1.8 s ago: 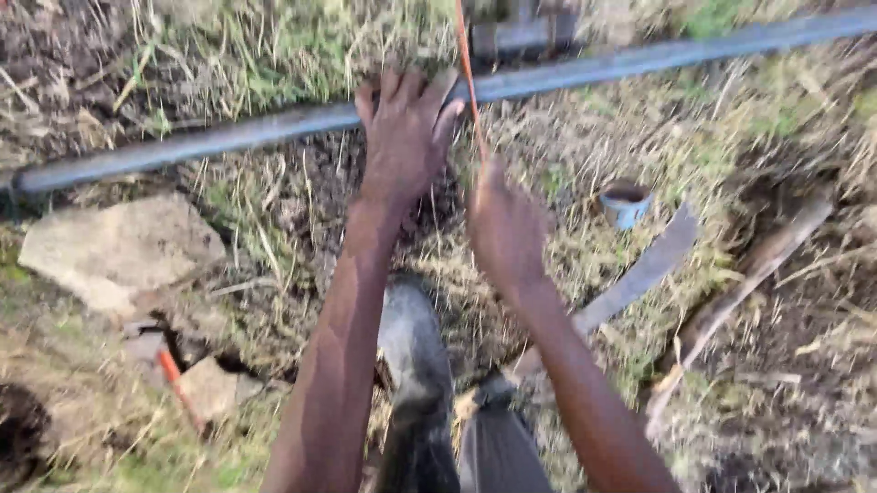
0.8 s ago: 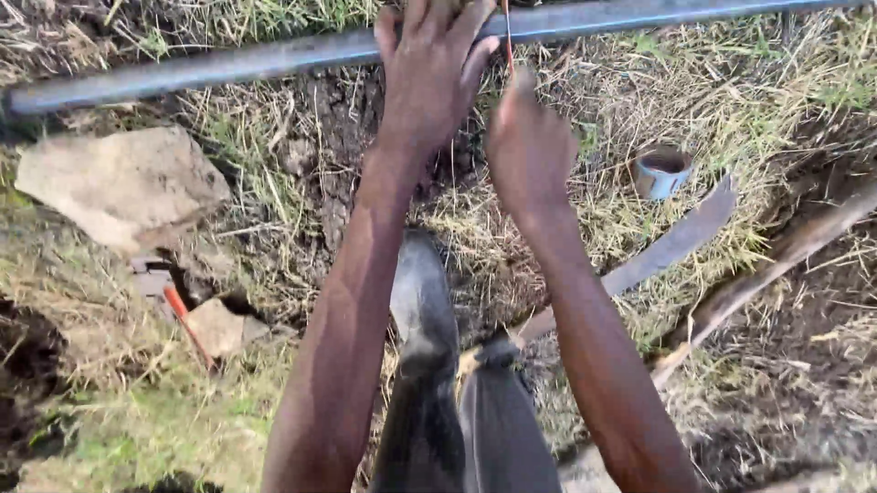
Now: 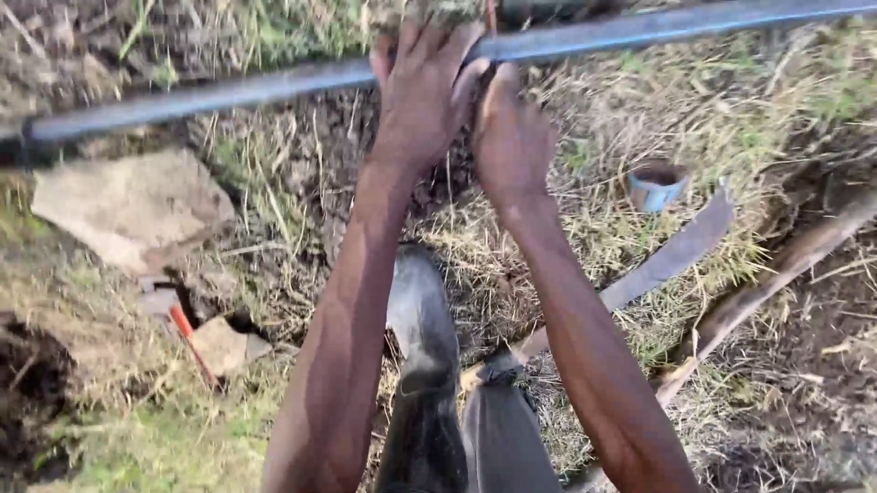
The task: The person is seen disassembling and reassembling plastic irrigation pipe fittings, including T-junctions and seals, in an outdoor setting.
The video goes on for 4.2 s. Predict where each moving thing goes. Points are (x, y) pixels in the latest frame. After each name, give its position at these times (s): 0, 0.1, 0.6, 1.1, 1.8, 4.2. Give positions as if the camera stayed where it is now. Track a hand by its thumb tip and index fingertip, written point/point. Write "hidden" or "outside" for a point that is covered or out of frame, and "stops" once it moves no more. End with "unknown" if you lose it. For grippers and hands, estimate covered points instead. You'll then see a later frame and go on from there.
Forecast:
orange hacksaw blade: (492, 19) (495, 39) (484, 74) (484, 72) (485, 70) hidden
left hand: (480, 60)/(478, 14) (479, 66)/(479, 31) (474, 61)/(471, 31) unknown
right hand: (484, 96)/(506, 70) (489, 132)/(502, 111) (492, 169)/(502, 148) (485, 119)/(489, 111) (490, 166)/(499, 140) (481, 110)/(490, 98)

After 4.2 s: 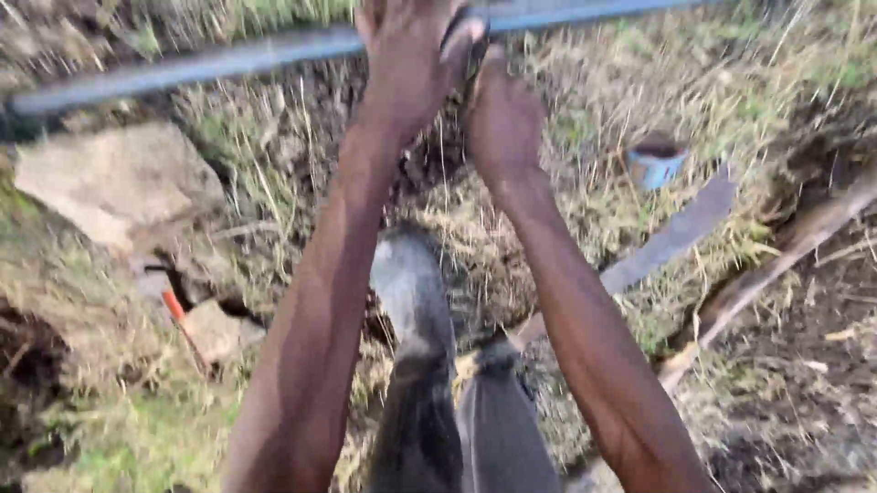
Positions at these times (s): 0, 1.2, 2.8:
grey pipe with blue stripe: (589, 8) (589, 8) (541, 4)
right hand: (477, 70)/(487, 57) (481, 72)/(493, 50) (600, 62)/(591, 16)

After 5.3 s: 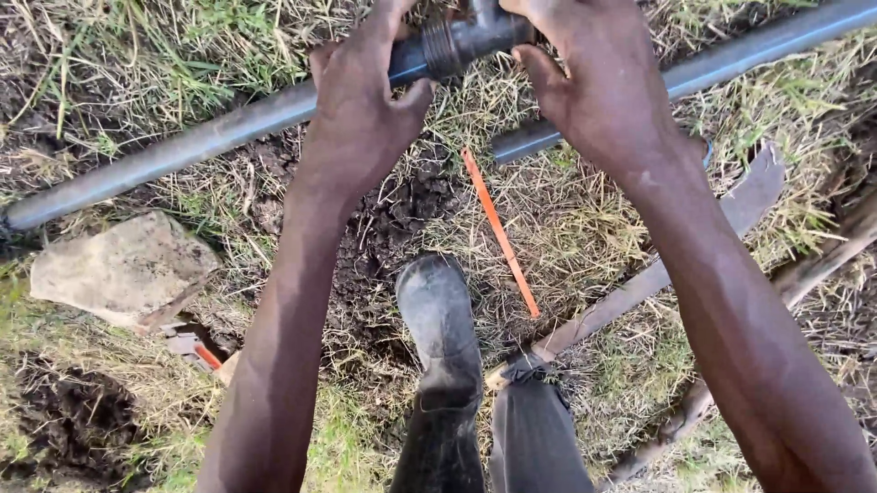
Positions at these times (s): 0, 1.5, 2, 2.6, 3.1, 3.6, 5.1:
black T-junction pipe fitting: (482, 33) (467, 37) (461, 40) (464, 43) (464, 40) (468, 36) (469, 27)
grey pipe with blue stripe: (219, 134) (206, 147) (193, 160) (205, 161) (197, 159) (205, 155) (196, 145)
grey pipe with blue stripe: (726, 60) (726, 60) (726, 60) (726, 60) (726, 60) (726, 60) outside
left hand: (431, 89)/outside (457, 86)/outside (447, 100)/(427, 49) (449, 97)/(413, 22) (443, 95)/(414, 37) (450, 97)/(419, 29) (450, 83)/(421, 16)
right hand: (525, 37)/outside (483, 52)/outside (484, 54)/outside (482, 83)/(496, 34) (495, 68)/outside (646, 115)/(639, 126) outside

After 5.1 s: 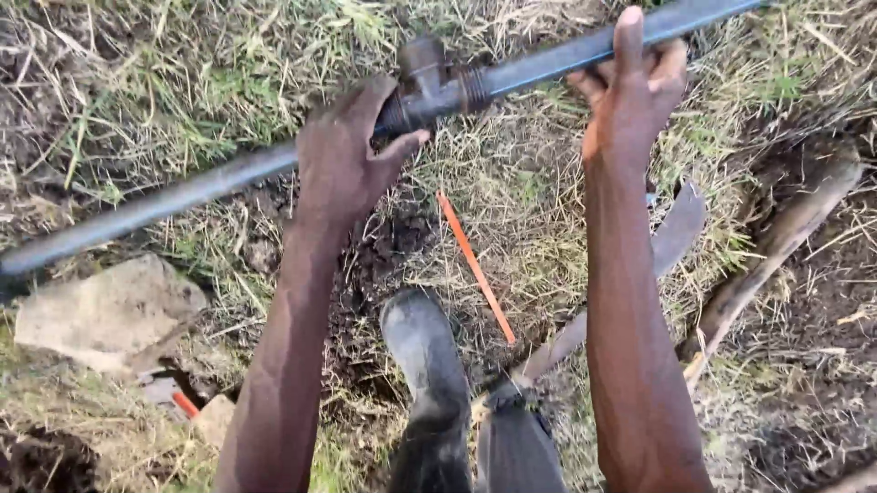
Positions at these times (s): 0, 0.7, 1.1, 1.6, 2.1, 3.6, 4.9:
black T-junction pipe fitting: (433, 93) (435, 95) (438, 99) (451, 102) (449, 91) (459, 94) (450, 89)
grey pipe with blue stripe: (199, 189) (223, 177) (263, 175) (338, 187) (329, 176) (310, 183) (270, 167)
grey pipe with blue stripe: (665, 23) (598, 53) (557, 66) (583, 86) (550, 77) (550, 77) (546, 66)
black rubber seal ring: hidden hidden hidden hidden (495, 91) (547, 145) (544, 150)
left hand: (419, 136)/(394, 85) (424, 132)/(399, 85) (446, 145)/(394, 37) (467, 124)/(453, 44) (467, 111)/(452, 42) (465, 124)/(465, 37) (459, 124)/(438, 28)
right hand: (633, 19)/(634, 29) (636, 21)/(644, 34) (633, 30)/(665, 27) (702, 67)/(708, 73) (516, 116)/(512, 83) (546, 167)/(544, 166) (598, 27)/(618, 36)

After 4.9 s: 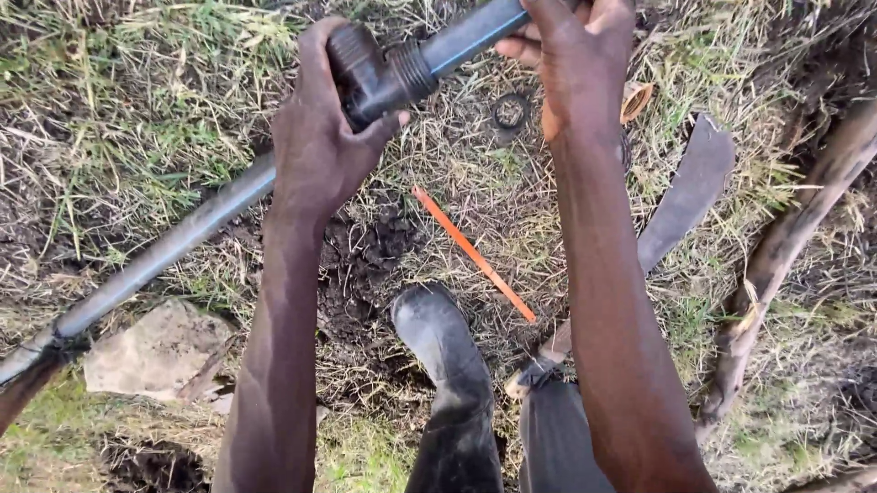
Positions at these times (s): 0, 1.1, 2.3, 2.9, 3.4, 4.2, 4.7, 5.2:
black T-junction pipe fitting: (377, 85) (375, 80) (357, 92) (372, 110) (365, 87) (355, 56) (355, 60) (355, 65)
grey pipe with blue stripe: (206, 219) (196, 226) (164, 244) (253, 206) (250, 193) (227, 187) (197, 209) (239, 185)
grey pipe with blue stripe: (486, 25) outside outside outside outside outside outside outside
left hand: (402, 119)/(340, 22) (396, 112)/(339, 21) (352, 145)/(331, 102) (370, 159)/(331, 111) (365, 144)/(318, 83) (361, 93)/(300, 57) (361, 99)/(305, 62) (358, 108)/(306, 58)
right hand: outside (463, 10)/(492, 13) (458, 20)/(476, 11) (553, 2)/outside outside outside outside outside

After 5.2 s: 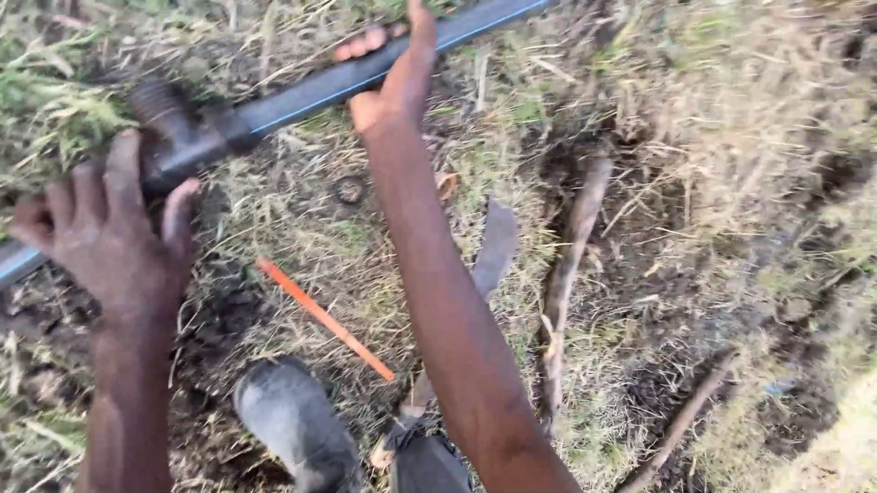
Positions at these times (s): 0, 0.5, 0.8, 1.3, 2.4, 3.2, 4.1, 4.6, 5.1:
grey pipe with blue stripe: (16, 260) (10, 258) outside outside outside outside stops
left hand: (188, 179)/(125, 129) (196, 172)/(127, 136) (199, 178)/(125, 135) (190, 194)/(82, 160) (220, 188)/(144, 136) (238, 276)/(190, 250) (311, 333)/(314, 320) (297, 332)/(295, 313) (268, 318)/(265, 294)
right hand: outside/(397, 32) (393, 131)/(405, 106) (389, 159)/(422, 116) (400, 159)/(419, 128) (400, 164)/(418, 133) (404, 163)/(420, 132) (428, 186)/(432, 189) (329, 214)/(321, 190) (328, 209)/(326, 181)

